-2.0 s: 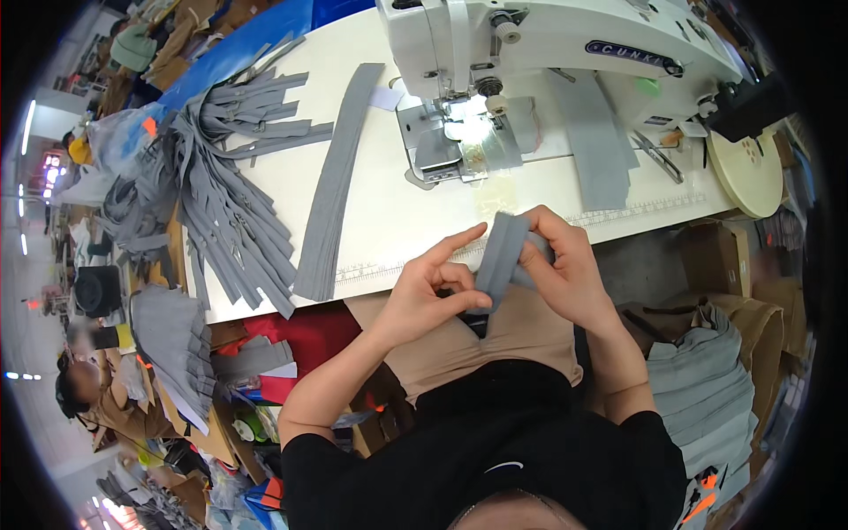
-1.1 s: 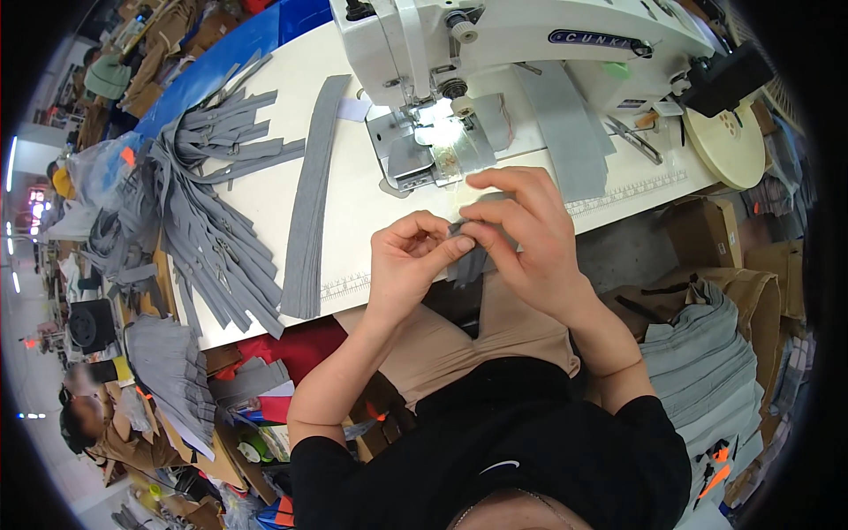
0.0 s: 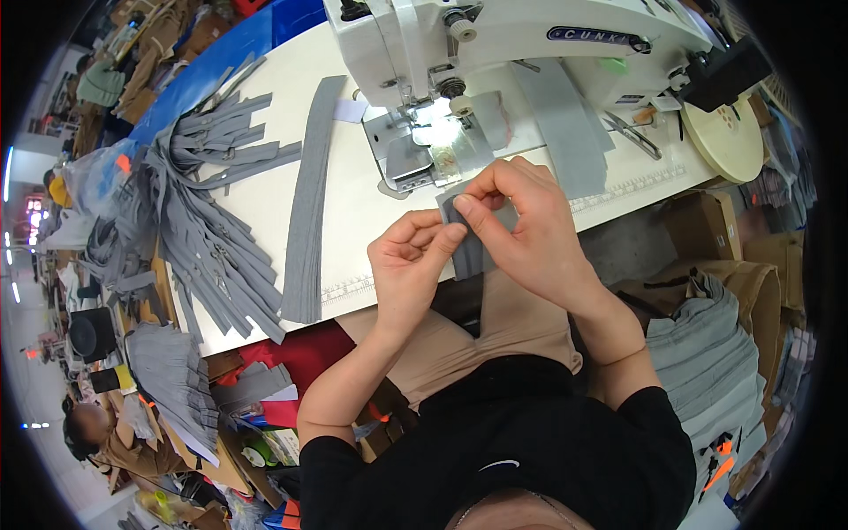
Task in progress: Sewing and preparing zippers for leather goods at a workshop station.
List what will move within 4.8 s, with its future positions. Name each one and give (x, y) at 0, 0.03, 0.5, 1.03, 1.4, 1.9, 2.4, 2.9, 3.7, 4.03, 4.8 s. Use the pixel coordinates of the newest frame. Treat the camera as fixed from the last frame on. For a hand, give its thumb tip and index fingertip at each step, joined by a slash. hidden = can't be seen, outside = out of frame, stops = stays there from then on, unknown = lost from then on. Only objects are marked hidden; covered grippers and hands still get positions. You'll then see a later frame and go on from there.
grey zipper with metal pulls: (465, 249) (465, 251) (464, 250) (460, 236) (463, 220) (462, 212) (461, 214) (446, 165) (446, 165) (446, 165) (439, 148)
wide light grey fabric panel: (502, 223) (502, 222) (496, 233) (489, 227) (490, 214) (489, 206) (491, 215) (469, 155) stops
narrow grey fabric strip: hidden hidden hidden hidden hidden hidden (309, 199) (310, 196) (444, 226) (450, 244) (435, 187)
left hand: (455, 229)/(453, 212) (457, 228)/(454, 210) (461, 219)/(461, 214) (421, 189)/(398, 165) (375, 157)/(386, 116) (381, 117)/(390, 101) (328, 156)/(298, 144) (316, 149)/(294, 150) (423, 186)/(423, 190) (423, 190)/(429, 190) (391, 149)/(394, 145)
right hand: (465, 207)/(477, 205) (466, 207)/(478, 205) (479, 202)/(485, 191) (451, 167)/(462, 163) (435, 135)/(448, 126) (428, 122)/(445, 119) (436, 124)/(461, 114) (426, 170)/(438, 139) (447, 202)/(453, 181) (441, 207)/(443, 194) (436, 195)/(439, 169)

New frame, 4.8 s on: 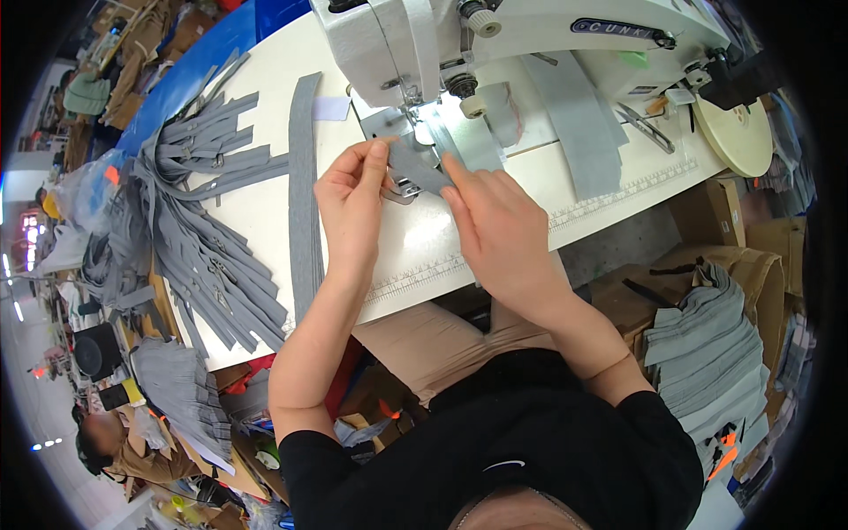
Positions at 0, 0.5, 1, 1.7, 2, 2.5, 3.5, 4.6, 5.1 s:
grey zipper with metal pulls: (448, 148) (447, 150) (478, 263) stops
narrow grey fabric strip: (444, 189) (444, 209) (451, 231) (449, 225) (445, 217) stops
left hand: (394, 149)/(396, 144) (415, 187)/(417, 157) (419, 193)/(422, 161) (409, 145)/(399, 131) (399, 135)/(391, 130) (414, 139)/(391, 115) (408, 134)/(401, 122) (400, 125)/(391, 112) (421, 193)/(415, 202)
right hand: (445, 199)/(448, 170) (438, 193)/(457, 181) (446, 191)/(454, 183) (443, 190)/(454, 173) (442, 193)/(453, 176) (440, 195)/(457, 176) (443, 182)/(449, 168) (437, 170)/(448, 165) (454, 200)/(463, 195)

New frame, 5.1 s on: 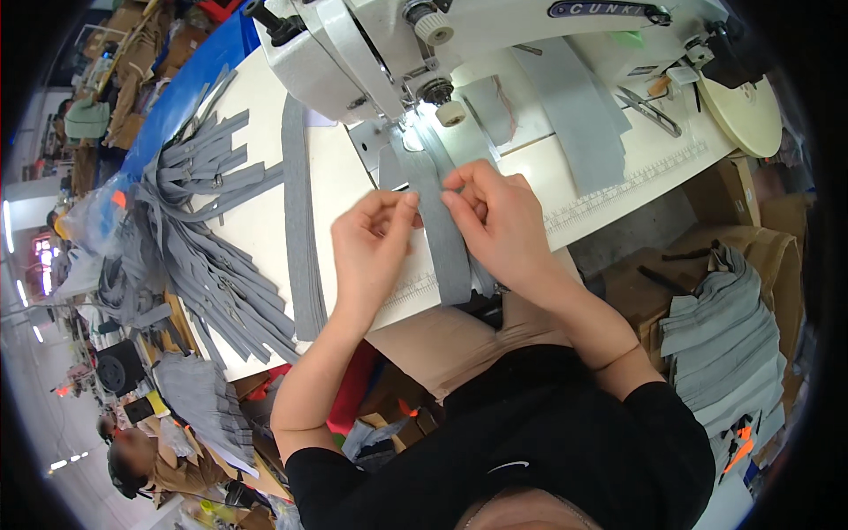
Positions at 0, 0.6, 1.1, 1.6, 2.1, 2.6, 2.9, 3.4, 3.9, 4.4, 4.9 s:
grey zipper with metal pulls: (477, 268) (465, 225) (467, 220) (472, 238) (478, 256) (480, 259) (474, 253) (470, 254) (465, 239) (474, 244) (471, 243)
wide light grey fabric panel: (469, 148) (496, 212) (498, 209) (511, 241) (524, 270) (522, 265) (512, 251) (507, 247) (499, 232) stops
narrow grey fabric strip: (439, 223) (406, 269) (441, 222) (448, 251) (458, 275) (436, 282) (435, 273) (434, 276) (429, 241) (448, 234) (443, 232)
left hand: (414, 200)/(410, 208) (379, 288)/(402, 279) (479, 299)/(473, 276) (509, 330)/(506, 331) (515, 336)/(514, 334) (465, 278)/(474, 271) (483, 287)/(479, 281) (480, 292)/(483, 295) (390, 192)/(396, 178) (414, 186)/(423, 171) (408, 184)/(410, 167)
right hand: (448, 204)/(456, 198) (489, 311)/(516, 308) (495, 310)/(512, 305) (521, 358)/(535, 347) (537, 373)/(528, 367) (536, 377)/(528, 374) (531, 378)/(523, 375) (530, 382)/(520, 379) (524, 374)/(514, 370) (523, 370)/(512, 365) (518, 365)/(507, 359)

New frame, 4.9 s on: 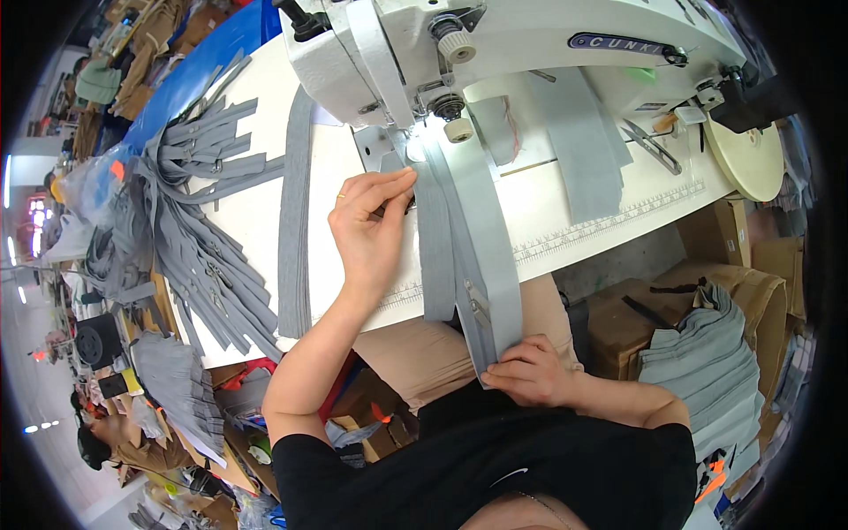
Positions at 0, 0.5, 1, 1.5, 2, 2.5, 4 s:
grey zipper with metal pulls: (462, 258) (457, 234) (448, 210) (443, 191) (438, 169) (435, 161) hidden
wide light grey fabric panel: (493, 249) (487, 225) (481, 204) (476, 191) (472, 172) (468, 165) hidden
narrow grey fabric strip: (436, 245) (432, 238) (427, 217) (423, 198) (426, 186) (425, 180) hidden
right hand: (497, 383)/(486, 376) (487, 354)/(476, 348) (470, 315)/(466, 302) (464, 286)/(461, 273) (459, 263)/(454, 248) (458, 249)/(452, 235) (589, 160)/(589, 149)

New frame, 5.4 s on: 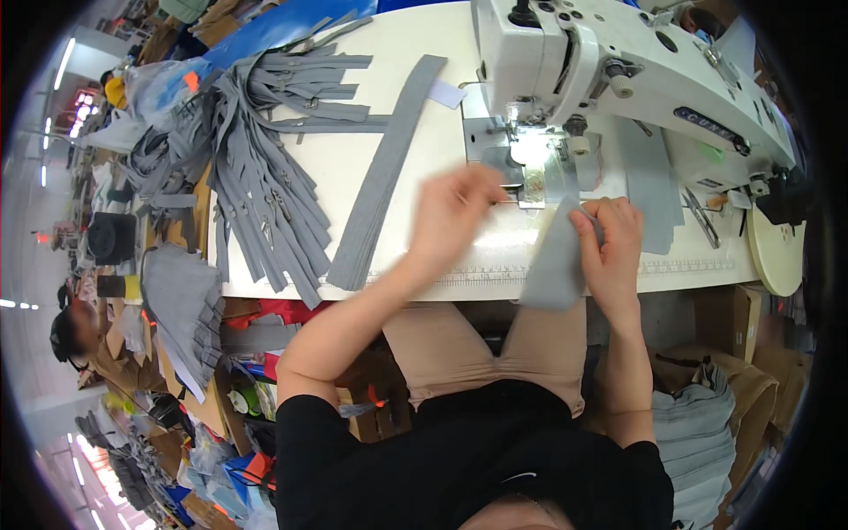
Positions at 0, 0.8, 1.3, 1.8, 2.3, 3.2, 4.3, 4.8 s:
wide light grey fabric panel: (559, 258) (487, 277) (488, 272) (502, 324) (561, 295) (558, 315) (561, 252) (566, 247)
grey zipper with metal pulls: (305, 125) (389, 158) (392, 163) (443, 255) (529, 283) (505, 311) (524, 268) (529, 264)
left hand: (477, 184)/(490, 182) (465, 215)/(469, 205) (441, 211)/(457, 233) (409, 159)/(438, 160) (505, 284)/(502, 296) (496, 306)/(491, 293) (515, 275)/(525, 256) (532, 261)/(525, 259)
right hand: (576, 217)/(583, 218) (489, 246)/(496, 237) (483, 223)/(482, 214) (521, 351)/(518, 343) (542, 293)/(551, 283) (532, 311)/(542, 304) (550, 275)/(559, 274) (513, 301)/(520, 287)

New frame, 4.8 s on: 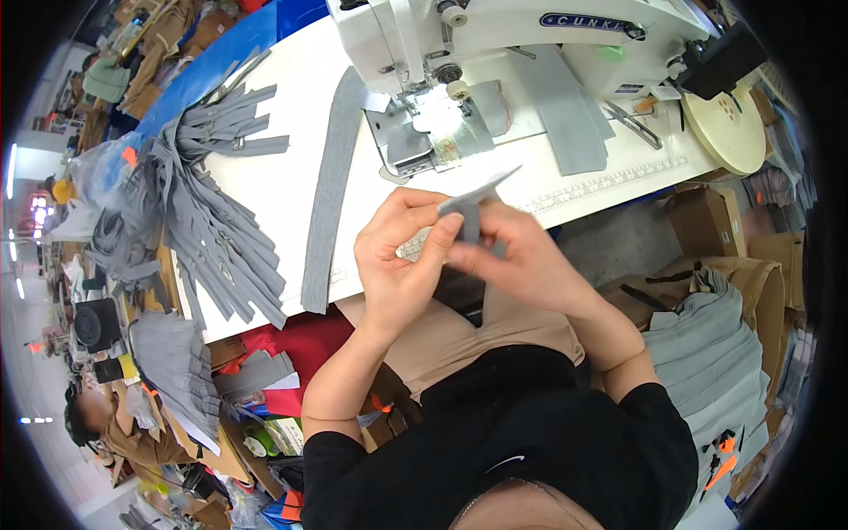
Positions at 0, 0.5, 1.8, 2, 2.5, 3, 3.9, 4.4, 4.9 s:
wide light grey fabric panel: (488, 189) (474, 211) (504, 220) (499, 219) (494, 216) (499, 206) (501, 224) (479, 160) (479, 160)
grey zipper with metal pulls: (468, 223) (450, 248) (470, 228) (466, 226) (462, 217) (472, 210) (466, 200) (450, 165) (450, 165)
narrow grey fabric strip: hidden hidden hidden hidden hidden hidden (327, 179) (380, 156) (404, 192)
left hand: (455, 212)/(449, 213) (424, 205)/(426, 207) (466, 194)/(465, 202) (462, 186)/(461, 191) (432, 185)/(424, 169) (433, 182)/(431, 173) (341, 188)/(317, 163) (374, 155)/(363, 157) (362, 134)/(376, 135)
right hand: (454, 258)/(458, 244) (470, 321)/(473, 307) (482, 176)/(489, 170) (471, 163)/(482, 163) (446, 145)/(459, 143) (435, 115)/(452, 109) (458, 145)/(466, 112) (407, 236)/(415, 230) (463, 272)/(480, 262)

